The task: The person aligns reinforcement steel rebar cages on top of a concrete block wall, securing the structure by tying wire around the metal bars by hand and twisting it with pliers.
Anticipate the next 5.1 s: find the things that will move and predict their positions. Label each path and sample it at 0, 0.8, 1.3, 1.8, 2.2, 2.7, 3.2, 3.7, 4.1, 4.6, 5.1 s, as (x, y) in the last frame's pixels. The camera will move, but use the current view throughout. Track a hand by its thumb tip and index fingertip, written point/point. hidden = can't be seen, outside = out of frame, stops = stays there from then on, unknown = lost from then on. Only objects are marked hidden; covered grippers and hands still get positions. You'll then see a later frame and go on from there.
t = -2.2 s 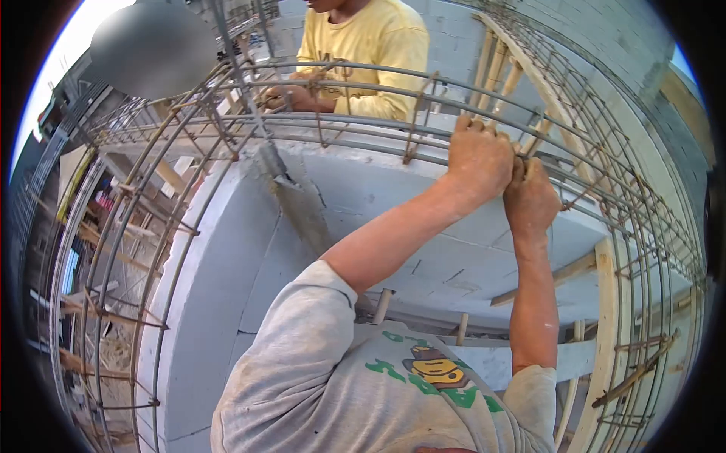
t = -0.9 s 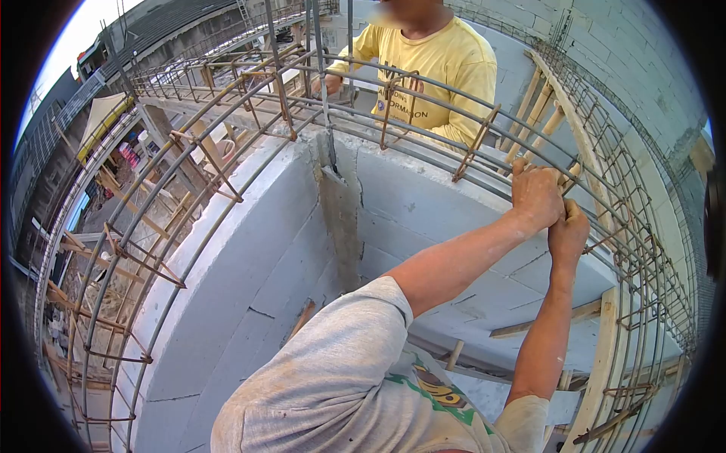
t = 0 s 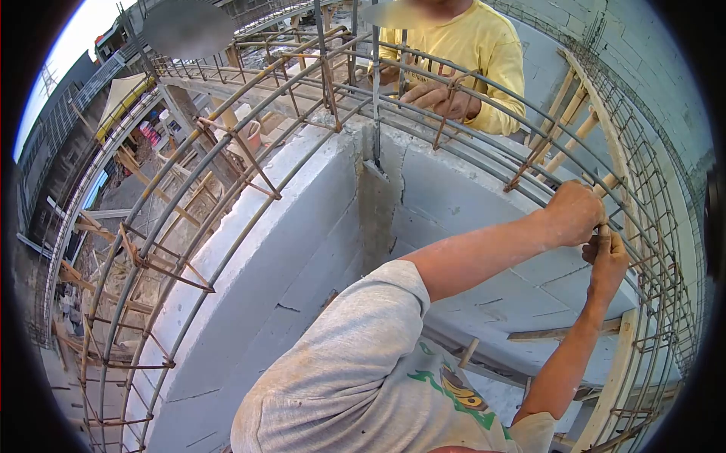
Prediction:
rusty long-handled pliers: (618, 438) (618, 438) (618, 438) (625, 436) hidden (662, 361) (598, 281) (600, 286) (600, 290) (603, 296) (615, 290)
left hand: (585, 225)/(596, 223) (602, 219)/(597, 214) (600, 218)/(595, 211) (582, 251)/(572, 245) (582, 239)/(586, 239) (578, 241)/(584, 237) (577, 245)/(581, 239) (580, 246)/(583, 239) (621, 245)/(623, 263) (612, 237)/(618, 261) (620, 241)/(622, 267)
right hand: (607, 226)/(595, 235) (596, 245)/(594, 252) (586, 236)/(573, 250) (600, 435)/(606, 451) unknown

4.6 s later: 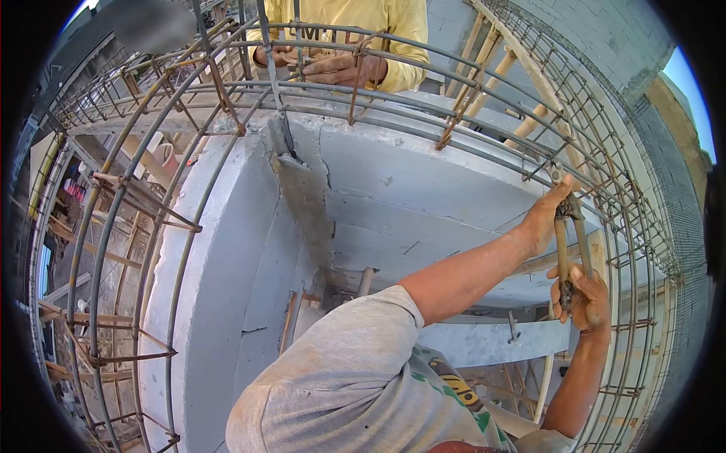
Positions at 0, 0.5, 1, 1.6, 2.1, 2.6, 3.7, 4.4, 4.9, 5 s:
rusty long-handled pliers: (569, 232) (583, 223) (582, 222) (577, 227) (584, 223) (550, 227) (532, 277) (558, 321) hidden hidden
thin tie wire: hidden hidden hidden hidden hidden hidden (541, 253) (529, 266) (543, 252) (549, 257)
left hand: (565, 173)/(575, 194) (573, 175)/(580, 199) (576, 173)/(591, 186) (576, 181)/(584, 201) (574, 169)/(585, 191) (566, 174)/(574, 203) (545, 256)/(538, 258) (534, 261)/(527, 262) (549, 252)/(548, 246) (553, 259)/(552, 252)
right hand: (579, 266)/(556, 273) (578, 271)/(598, 248) (573, 267)/(599, 257) (563, 258)/(568, 271) (575, 270)/(610, 254) (543, 257)/(525, 276) (518, 301)/(516, 306) (546, 331)/(545, 326) unknown

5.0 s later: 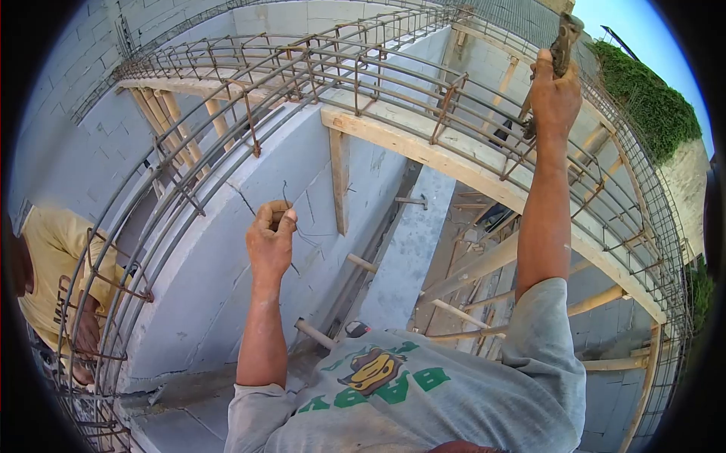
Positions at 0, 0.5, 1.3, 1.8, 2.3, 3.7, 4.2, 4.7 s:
rusty long-handled pliers: (554, 70) (485, 121) stops
thin tie wire: (290, 215) (286, 189) (282, 117) (250, 113) (261, 119) (255, 133) (249, 134) (243, 135)
left hand: (293, 211)/(289, 207) (286, 185)/(285, 186) (264, 133)/(259, 137) (268, 134)/(239, 117) (260, 132)/(257, 129) (238, 115)/(244, 123) (229, 118)/(225, 129) (236, 143)/(232, 145)
right hand: (544, 56)/(551, 67) (470, 96)/(504, 82) (314, 104)/(312, 102) (251, 99)/(259, 99) (275, 108)/(275, 115) (268, 129)/(263, 123) (259, 136)/(251, 128) (251, 122)/(236, 120)

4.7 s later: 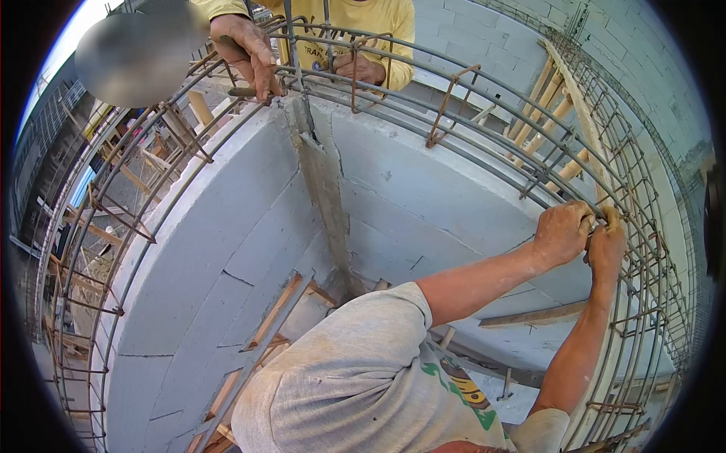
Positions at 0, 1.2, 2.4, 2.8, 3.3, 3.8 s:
left hand: (590, 221)/(585, 216) (611, 219)/(605, 235) (610, 213)/(605, 224) stops
right hand: (603, 227)/(601, 210) (601, 238)/(604, 244) (609, 230)/(601, 236) (618, 367)/(630, 373) (595, 437)/(604, 451) unknown

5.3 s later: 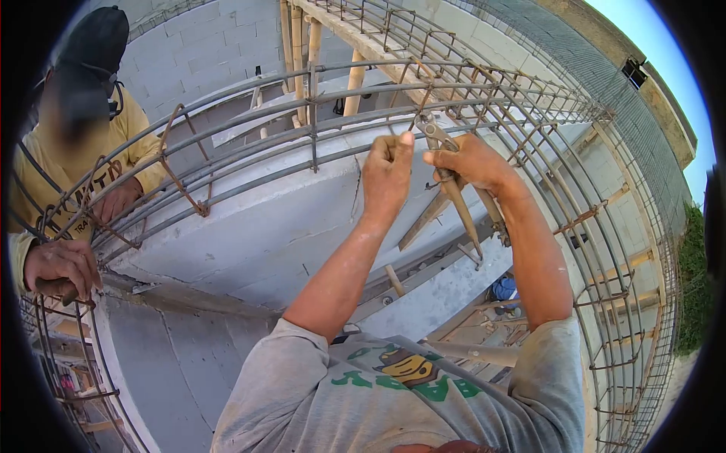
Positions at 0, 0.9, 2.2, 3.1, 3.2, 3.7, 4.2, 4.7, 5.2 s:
rusty long-handled pliers: (459, 181) (455, 188) (478, 190) (476, 181) (488, 170) (476, 158) (465, 170) (445, 200) (471, 170)
left hand: (411, 133)/(409, 147) (445, 127)/(463, 147) (457, 142)/(480, 155) (459, 135)/(483, 142) (465, 129)/(482, 131) (477, 128)/(483, 143) (467, 134)/(471, 138) (449, 145)/(460, 156) (468, 132)/(470, 149)
right hand: (429, 158)/(439, 166) (467, 194)/(457, 215) (486, 202)/(480, 216) (484, 204)/(491, 202) (497, 206)/(524, 170) (493, 186)/(502, 184) (479, 216)/(496, 188) (454, 210)/(438, 222) (485, 209)/(496, 201)

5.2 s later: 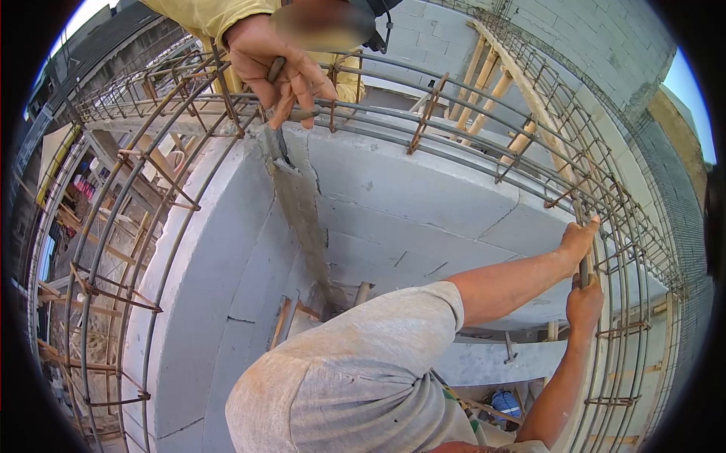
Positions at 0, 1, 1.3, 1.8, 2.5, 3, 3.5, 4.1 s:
rusty long-handled pliers: (584, 247) (563, 255) (550, 255) (543, 242) (551, 256) (422, 249) (314, 243) (290, 209)
left hand: (595, 220)/(589, 234) (582, 222)/(584, 242) (580, 235)/(549, 225) (564, 218)/(558, 232) (494, 237)/(483, 239) (265, 214)/(261, 204) (82, 341)/(64, 316) (81, 269)/(72, 256)
right hand: (579, 279)/(587, 280) (567, 271)/(546, 270) (533, 267)/(530, 263) (535, 254)/(522, 250) (541, 271)/(542, 254) (406, 268)/(396, 249) (315, 260)/(307, 240) (286, 219)/(284, 205)

